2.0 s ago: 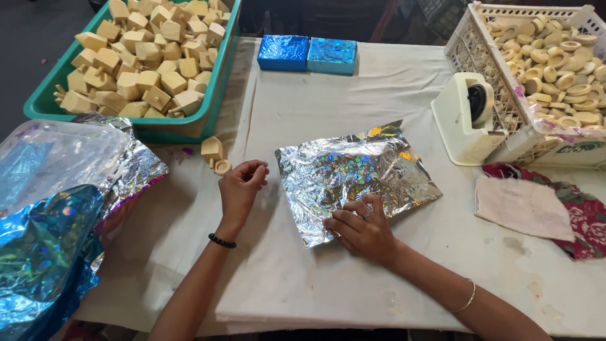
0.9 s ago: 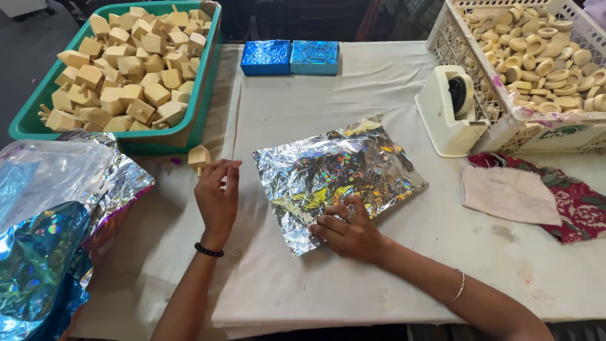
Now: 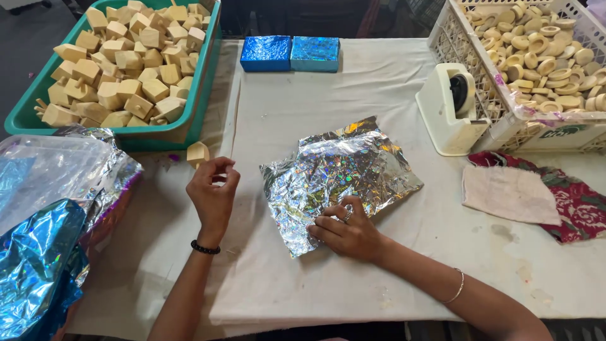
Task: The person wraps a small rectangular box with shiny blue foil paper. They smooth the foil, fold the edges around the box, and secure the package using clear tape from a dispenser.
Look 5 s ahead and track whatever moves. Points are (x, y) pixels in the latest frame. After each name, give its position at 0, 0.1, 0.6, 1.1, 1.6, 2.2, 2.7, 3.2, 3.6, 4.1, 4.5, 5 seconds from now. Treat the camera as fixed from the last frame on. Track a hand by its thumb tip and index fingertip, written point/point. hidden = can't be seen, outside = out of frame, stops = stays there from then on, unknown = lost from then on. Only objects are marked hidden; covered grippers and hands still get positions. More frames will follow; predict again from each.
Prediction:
shiny blue and silver foil sheet: (336, 184) (336, 184) (331, 187) (328, 187) (328, 184) (310, 187) (296, 177) (280, 166) (275, 166) (313, 200) (332, 183) (336, 182)
small orange and red box: hidden hidden hidden hidden hidden (366, 194) (350, 176) (331, 182) (333, 198) (389, 142) (417, 112) (385, 126)
left hand: (231, 166)/(232, 162) (228, 168)/(230, 165) (242, 167)/(239, 161) (253, 173)/(253, 164) (231, 166)/(225, 157) (304, 218)/(309, 182) (306, 216)/(302, 180) (296, 210)/(290, 198) (298, 210)/(289, 201) (333, 214)/(315, 190) (362, 194)/(344, 174) (359, 236)/(364, 204)
right hand: (316, 234)/(311, 229) (316, 234)/(311, 229) (316, 239)/(309, 234) (317, 242)/(307, 237) (316, 242)/(306, 237) (322, 247)/(312, 247) (375, 155)/(381, 144) (358, 165)/(354, 161) (354, 181)/(348, 180) (412, 142)/(405, 143) (443, 125)/(428, 120) (395, 151)/(400, 127)

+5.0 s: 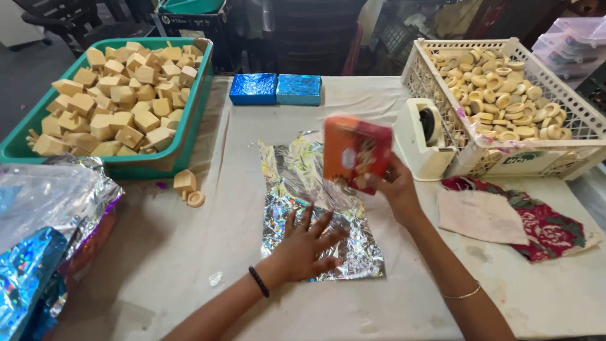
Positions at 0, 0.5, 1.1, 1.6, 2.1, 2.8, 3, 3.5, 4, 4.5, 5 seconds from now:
shiny blue and silver foil sheet: (317, 208) (318, 225) (322, 219) stops
small orange and red box: (357, 154) (306, 216) (299, 174) (295, 151) (325, 132) (304, 182) (305, 182) (305, 185) (303, 192) (307, 204) (312, 212)
left hand: (341, 261)/(345, 228) (338, 272)/(339, 251) (338, 270)/(345, 237) (341, 274)/(349, 242) (340, 273)/(347, 241) (338, 272)/(346, 242) (339, 272)/(347, 241) (338, 270)/(347, 239) (340, 274)/(352, 248) (340, 303)/(357, 264) (342, 306)/(358, 265)
right hand: (369, 177)/(372, 155) (327, 238)/(306, 211) (316, 196)/(300, 170) (312, 165)/(299, 139) (346, 151)/(339, 113) (322, 191)/(307, 166) (322, 193)/(307, 166) (324, 197)/(308, 171) (321, 206)/(314, 179) (325, 226)/(318, 198) (319, 237)/(303, 200)

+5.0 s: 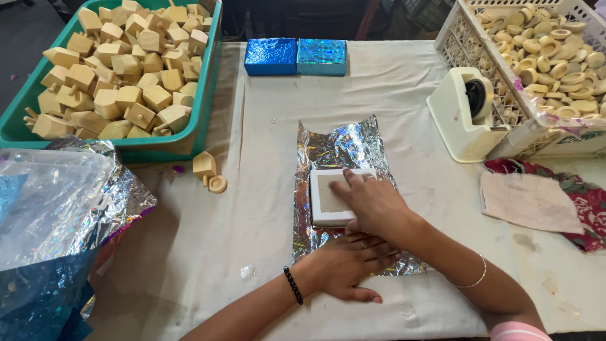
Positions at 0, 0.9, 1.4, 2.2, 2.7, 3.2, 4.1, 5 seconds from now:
shiny blue and silver foil sheet: (350, 199) (348, 199) (352, 205) (352, 205) (348, 202) (351, 209) (358, 214) (353, 216)
small orange and red box: (343, 196) (344, 190) (349, 193) (371, 224) stops
left hand: (380, 301)/(395, 256) (381, 300)/(395, 255) (317, 238)/(330, 225) (298, 193)/(299, 176) (305, 138)/(290, 130) (297, 158)/(301, 151) (350, 216)/(352, 187) (335, 215)/(349, 190)
right hand: (352, 225)/(335, 184) (351, 222)/(322, 179) (386, 224)/(365, 207) (417, 190)/(405, 180) (379, 138)/(373, 143) (393, 154)/(385, 151) (406, 213)/(394, 205) (403, 264)/(392, 257)

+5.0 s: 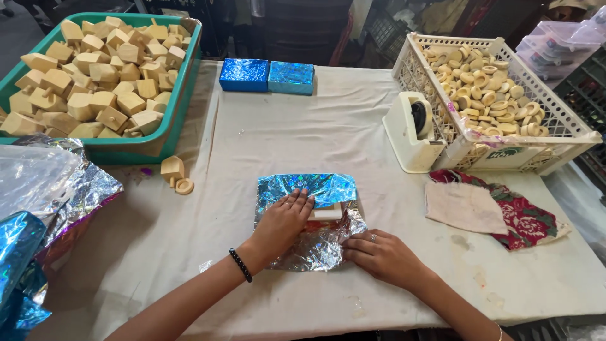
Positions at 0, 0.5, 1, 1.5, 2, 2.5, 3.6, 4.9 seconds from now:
shiny blue and silver foil sheet: (312, 218) (310, 207) (310, 204) (309, 203) (306, 201) (306, 200) (307, 201) (299, 197)
left hand: (296, 217)/(310, 194) (306, 226)/(309, 196) (298, 238)/(307, 201) (298, 235)/(307, 201) (291, 235)/(304, 204) (276, 226)/(283, 209) (280, 207)/(282, 204) (253, 212)/(254, 200)
right hand: (355, 260)/(346, 253) (357, 235)/(350, 228) (351, 236)/(349, 219) (346, 238)/(343, 223) (346, 227)/(349, 223) (345, 218)/(345, 215) (333, 202)/(338, 201) (334, 196)/(331, 192)

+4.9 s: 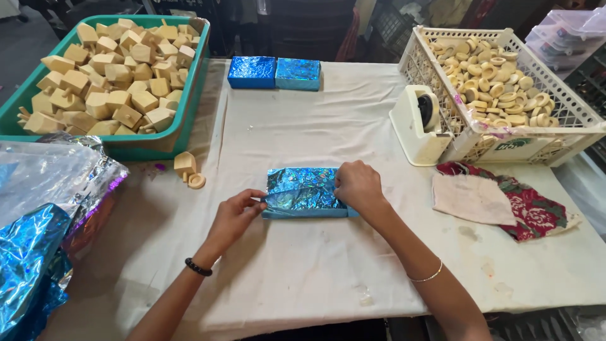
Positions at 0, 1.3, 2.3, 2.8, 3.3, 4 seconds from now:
shiny blue and silver foil sheet: (308, 192) (322, 193) (331, 199) (323, 197) (325, 198) (330, 196)
left hand: (263, 207)/(264, 195) (308, 192)/(302, 189) (313, 199)/(314, 175) stops
right hand: (342, 191)/(340, 187) (341, 194)/(342, 190) (364, 200)/(370, 197) (374, 220)/(380, 211) (456, 134)/(453, 136) (449, 131)/(450, 135)

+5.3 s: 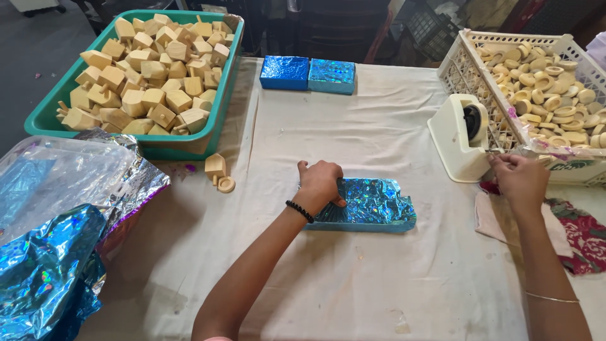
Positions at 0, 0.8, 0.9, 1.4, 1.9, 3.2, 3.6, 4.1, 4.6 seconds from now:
shiny blue and silver foil sheet: (360, 204) (358, 202) (357, 203) (356, 202) (360, 201) (353, 190) (353, 191) (354, 194) (353, 196)
piece of clear tape: (492, 154) (359, 198) (354, 198) (351, 195) (348, 192) hidden hidden hidden hidden
left hand: (342, 209)/(340, 182) (341, 208)/(343, 159) (342, 209)/(343, 155) (344, 208)/(344, 160) (344, 207)/(345, 161) (333, 208)/(319, 167) (333, 215)/(326, 175) (335, 216)/(320, 175) (329, 213)/(319, 180)
right hand: (488, 158)/(492, 161) (375, 206)/(372, 199) (363, 205)/(362, 199) (359, 205)/(365, 183) (354, 189)/(361, 161) (381, 206)/(380, 171) (373, 215)/(372, 185) (369, 213)/(368, 191) (393, 195)/(383, 161)

